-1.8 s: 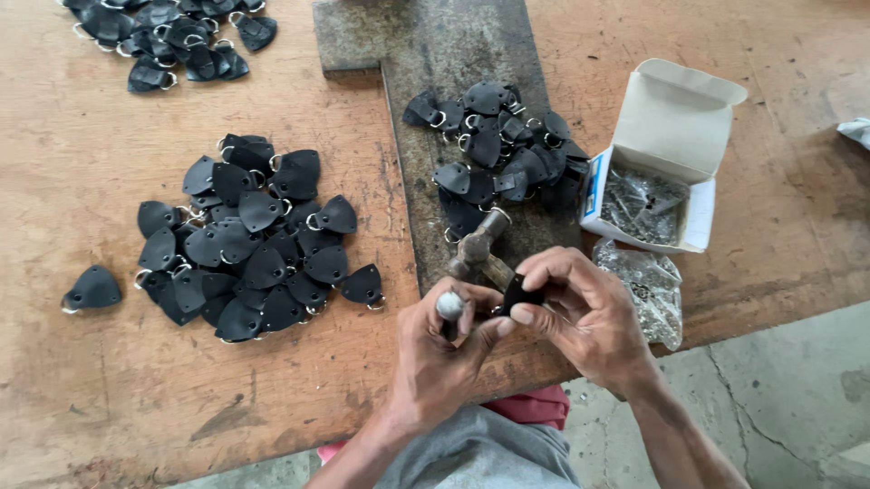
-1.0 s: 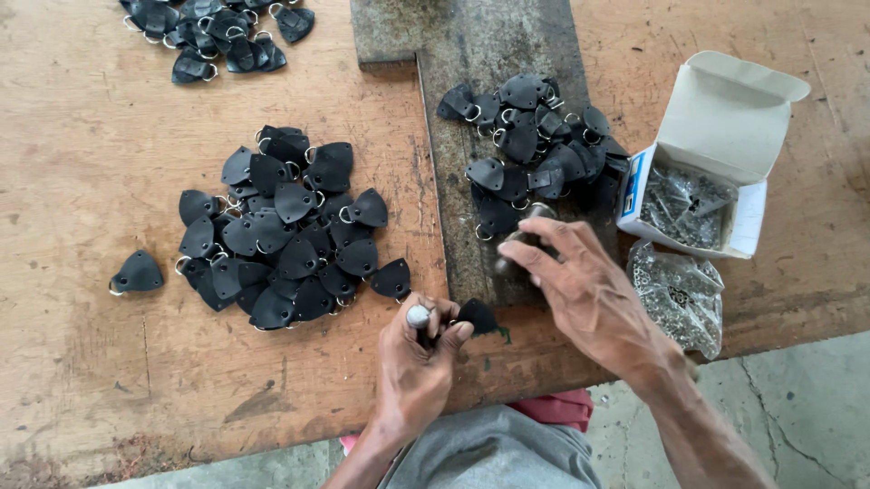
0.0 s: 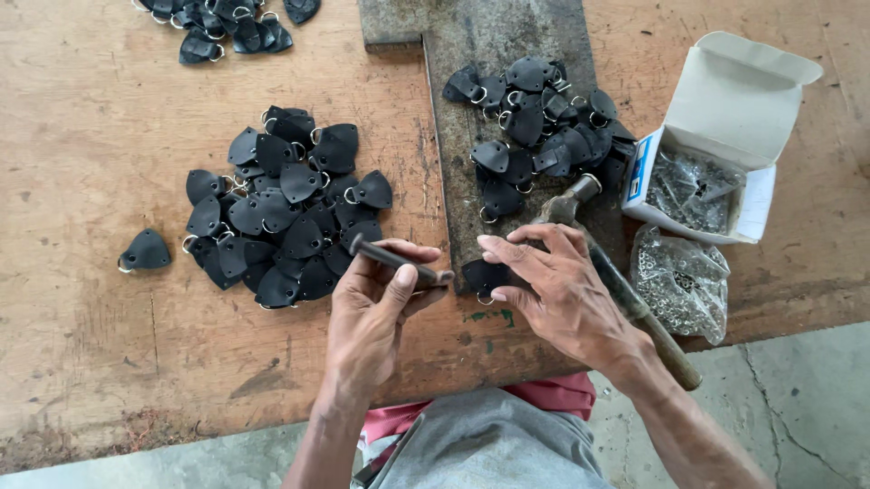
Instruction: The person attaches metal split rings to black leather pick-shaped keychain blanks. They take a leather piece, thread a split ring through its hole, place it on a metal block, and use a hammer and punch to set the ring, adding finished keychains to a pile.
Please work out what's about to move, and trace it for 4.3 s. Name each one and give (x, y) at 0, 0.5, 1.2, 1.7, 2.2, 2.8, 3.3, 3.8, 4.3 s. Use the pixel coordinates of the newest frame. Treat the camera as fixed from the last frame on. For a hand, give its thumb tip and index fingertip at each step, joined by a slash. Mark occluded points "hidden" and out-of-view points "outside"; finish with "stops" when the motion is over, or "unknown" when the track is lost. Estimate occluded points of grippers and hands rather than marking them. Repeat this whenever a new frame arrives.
ball-peen hammer: (601, 265) (601, 265) (615, 247) outside (629, 302) (561, 262) (598, 293) stops
metal punch: (397, 262) (459, 260) (497, 269) (507, 272) (453, 250) (404, 212) (468, 112) (537, 238) (581, 297)
black leather tab with ring: (484, 277) (490, 278) hidden hidden (487, 279) (374, 186) (399, 238) stops
black leather tab with ring: (461, 86) (461, 86) (461, 86) (461, 86) (461, 86) (461, 86) (485, 94) (594, 231) (635, 292)
left hand: (410, 268)/(412, 252) (482, 278)/(481, 262) (477, 292)/(494, 265) (504, 288)/(502, 262) (477, 268)/(470, 263) (431, 218)/(404, 216) (450, 116)/(480, 85) (570, 246)/(581, 228) (572, 299)/(613, 284)
right hand: (491, 298)/(482, 234) (503, 290)/(499, 232) (611, 268)/(624, 252) outside/(860, 321) (623, 330)/(630, 273) (563, 295)/(567, 242) (630, 291)/(632, 268) (672, 286)/(669, 275) (669, 279)/(665, 274)

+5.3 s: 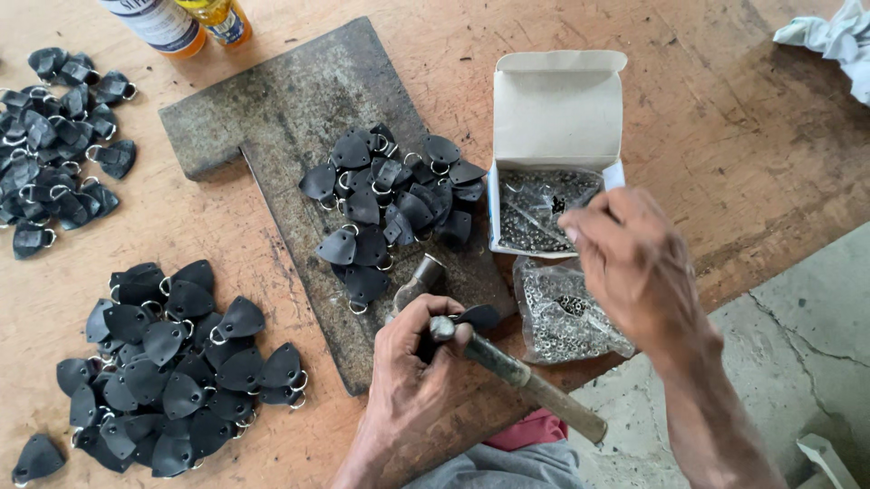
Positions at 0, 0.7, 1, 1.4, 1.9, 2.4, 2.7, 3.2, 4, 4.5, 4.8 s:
ball-peen hammer: (498, 361) (498, 361) (498, 361) (498, 361) (498, 361) (498, 361) (498, 361) (498, 361) (442, 321) (501, 340) (586, 376)
metal punch: (435, 336) (401, 319) (403, 327) (393, 352) (387, 391) (293, 400) (263, 413) (276, 400) (342, 362) (365, 361) (366, 368)
black leather tab with ring: (478, 318) (452, 293) (450, 300) (429, 322) (417, 367) (354, 355) (342, 349) (350, 373) (361, 376) hidden hidden
left hand: (466, 326)/(458, 311) (440, 316)/(438, 302) (445, 324)/(447, 307) (433, 348)/(431, 329) (410, 378)/(402, 368) (309, 381)/(317, 373) (254, 405)/(267, 383) (281, 403)/(280, 375) (359, 373)/(351, 355) (363, 383)/(355, 357) (367, 382)/(354, 364)
right hand: (566, 235)/(563, 229) (551, 202)/(550, 200) (471, 324)/(459, 318) (439, 337)/(437, 321) (442, 365)/(436, 339) (370, 349)/(351, 332) (355, 369)/(332, 317) (377, 391)/(341, 353) (440, 346)/(455, 288) (486, 358)/(488, 332) (590, 415)/(562, 367)

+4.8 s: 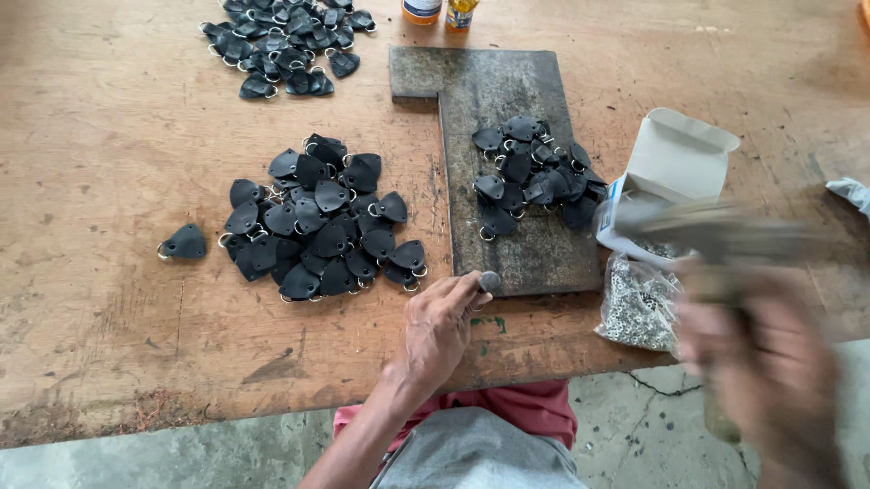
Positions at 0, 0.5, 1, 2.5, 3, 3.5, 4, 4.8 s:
ball-peen hammer: (720, 292) (580, 306) (557, 300) (569, 333) stops
metal punch: (488, 283) (477, 278) (446, 269) (479, 263) (552, 314) (553, 330) (573, 340) (577, 304)
black leather tab with ring: hidden hidden (410, 251) (389, 285) stops
black leather tab with ring: (498, 221) (498, 221) (498, 221) (517, 257) (593, 314) (598, 323) (613, 335) (611, 299)
left hand: (481, 296)/(482, 274) (476, 284)/(474, 271) (451, 282)/(448, 265) (505, 265)/(506, 245) (567, 317)/(581, 299) (542, 331)/(583, 314) (594, 353)/(608, 318) (581, 298)/(605, 277)
right hand: (710, 325)/(685, 299) (571, 333)/(558, 309) (549, 319)/(554, 275) (486, 354)/(482, 324) (641, 321)/(639, 311) (643, 325)/(639, 309) (622, 324)/(615, 316) (630, 315)/(620, 293)

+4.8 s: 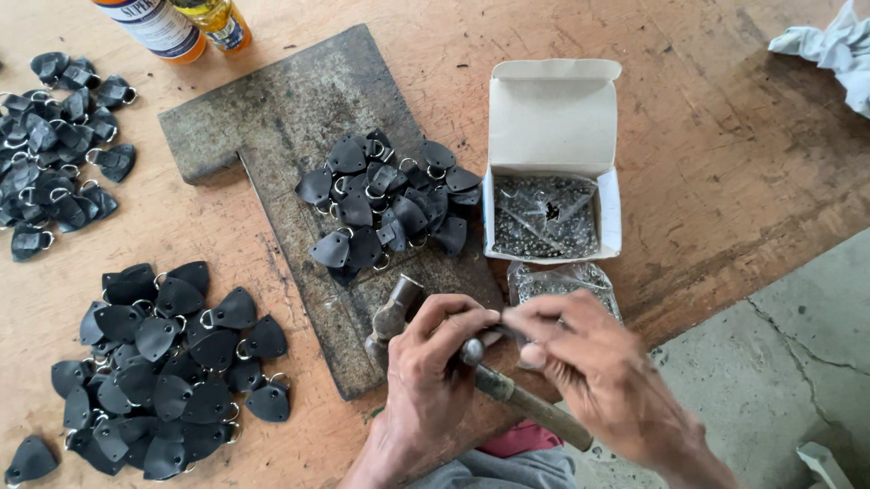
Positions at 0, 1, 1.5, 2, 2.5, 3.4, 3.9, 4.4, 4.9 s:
metal punch: (469, 355) (449, 326) (432, 336) (399, 360) (378, 401) (292, 394) (259, 406) (280, 395) (318, 374)
black leather tab with ring: (508, 330) (486, 289) (470, 307) (424, 339) (390, 367) (337, 373) (321, 378) (314, 397) (333, 403)
left hand: (477, 338)/(490, 310) (481, 314)/(470, 297) (476, 329)/(468, 318) (444, 351)/(437, 335) (414, 386)/(402, 359) (329, 374)/(323, 363) (270, 408)/(271, 385) (301, 399)/(297, 377) (341, 384)/(340, 365)
right hand: (532, 349)/(519, 316) (551, 210)/(553, 207) (491, 321)/(480, 316) (454, 340)/(449, 334) (433, 359)/(433, 324) (367, 342)/(358, 325) (374, 377)/(333, 335) (360, 388)/(329, 346) (382, 389)/(323, 337)

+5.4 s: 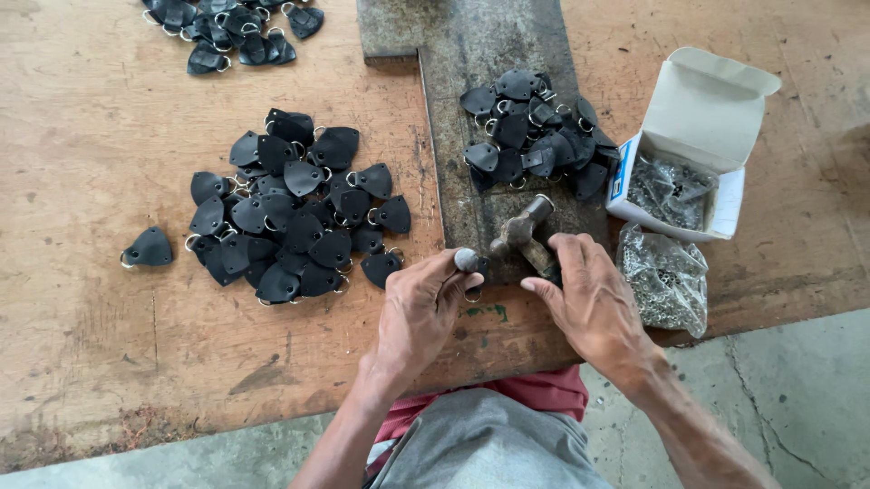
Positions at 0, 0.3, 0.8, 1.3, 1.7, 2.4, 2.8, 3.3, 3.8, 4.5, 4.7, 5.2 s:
ball-peen hammer: (544, 261) (571, 262) (865, 366) (609, 271) (564, 275) (537, 265) (581, 309) stops
metal punch: (465, 262) (474, 264) (489, 264) (437, 246) (466, 260) (475, 165) (481, 186) (557, 283) (572, 313) (593, 311) (593, 310) (563, 276)
black leather tab with ring: (474, 283) (474, 283) (474, 283) (474, 283) (474, 273) hidden hidden (383, 258) stops
black leather tab with ring: (481, 156) (481, 156) (481, 156) (481, 156) (481, 156) (481, 158) (497, 180) (601, 270) (630, 298) (626, 294) (625, 283) (606, 260)
left hand: (475, 275)/(472, 261) (472, 285)/(480, 256) (485, 280)/(487, 260) (453, 258)/(454, 255) (482, 283)/(461, 259) (463, 178)/(470, 144) (468, 198)/(486, 165) (560, 269)/(590, 272) (565, 309)/(606, 288) (598, 317)/(630, 264) (602, 336)/(610, 278) (583, 276)/(579, 260)
right hand: (527, 284)/(556, 242) (552, 275)/(567, 258) (819, 317)/(788, 272) (592, 292)/(581, 267) (550, 288)/(548, 239) (528, 293)/(532, 244) (657, 298)/(662, 282) (640, 300)/(639, 286) (659, 309)/(660, 292) (623, 321)/(640, 261) (627, 306)/(643, 253) (633, 228)/(632, 222)

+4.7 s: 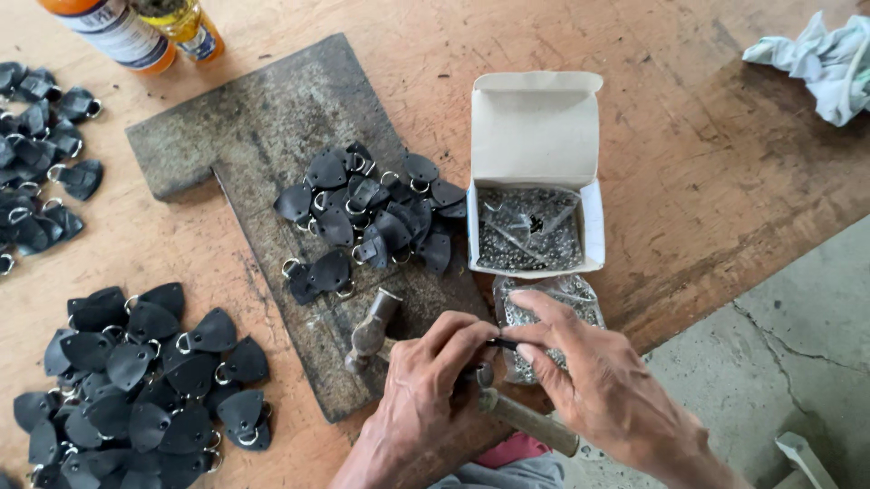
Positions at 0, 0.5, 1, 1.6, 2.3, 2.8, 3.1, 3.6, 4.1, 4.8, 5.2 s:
ball-peen hammer: (483, 398) (483, 398) (483, 398) (483, 398) (483, 398) (483, 398) (483, 398) (483, 398) (431, 327) outside (463, 359)
metal punch: (481, 382) (450, 342) (429, 326) (427, 326) (398, 380) (261, 420) (259, 419) (300, 382) (344, 362) (371, 355) (350, 350)
black leather tab with ring: (504, 342) (485, 313) (475, 296) (469, 292) (437, 347) (347, 388) (341, 376) (357, 378) (360, 376) hidden hidden
left hand: (501, 405)/(488, 341) (471, 335)/(464, 317) (460, 319)/(456, 305) (464, 318)/(456, 306) (433, 366)/(416, 354) (238, 425)/(246, 399) (237, 424)/(242, 378) (326, 395)/(320, 372) (358, 378)/(346, 351) (368, 373)/(355, 348) (360, 364)/(351, 360)
right hand: (525, 353)/(523, 292) (528, 239)/(527, 233) (527, 251)/(528, 244) (475, 310)/(476, 302) (455, 346)/(452, 320) (350, 376)/(332, 372) (359, 382)/(325, 355) (377, 393)/(324, 356) (433, 357)/(448, 294) outside (475, 394)/(459, 344)

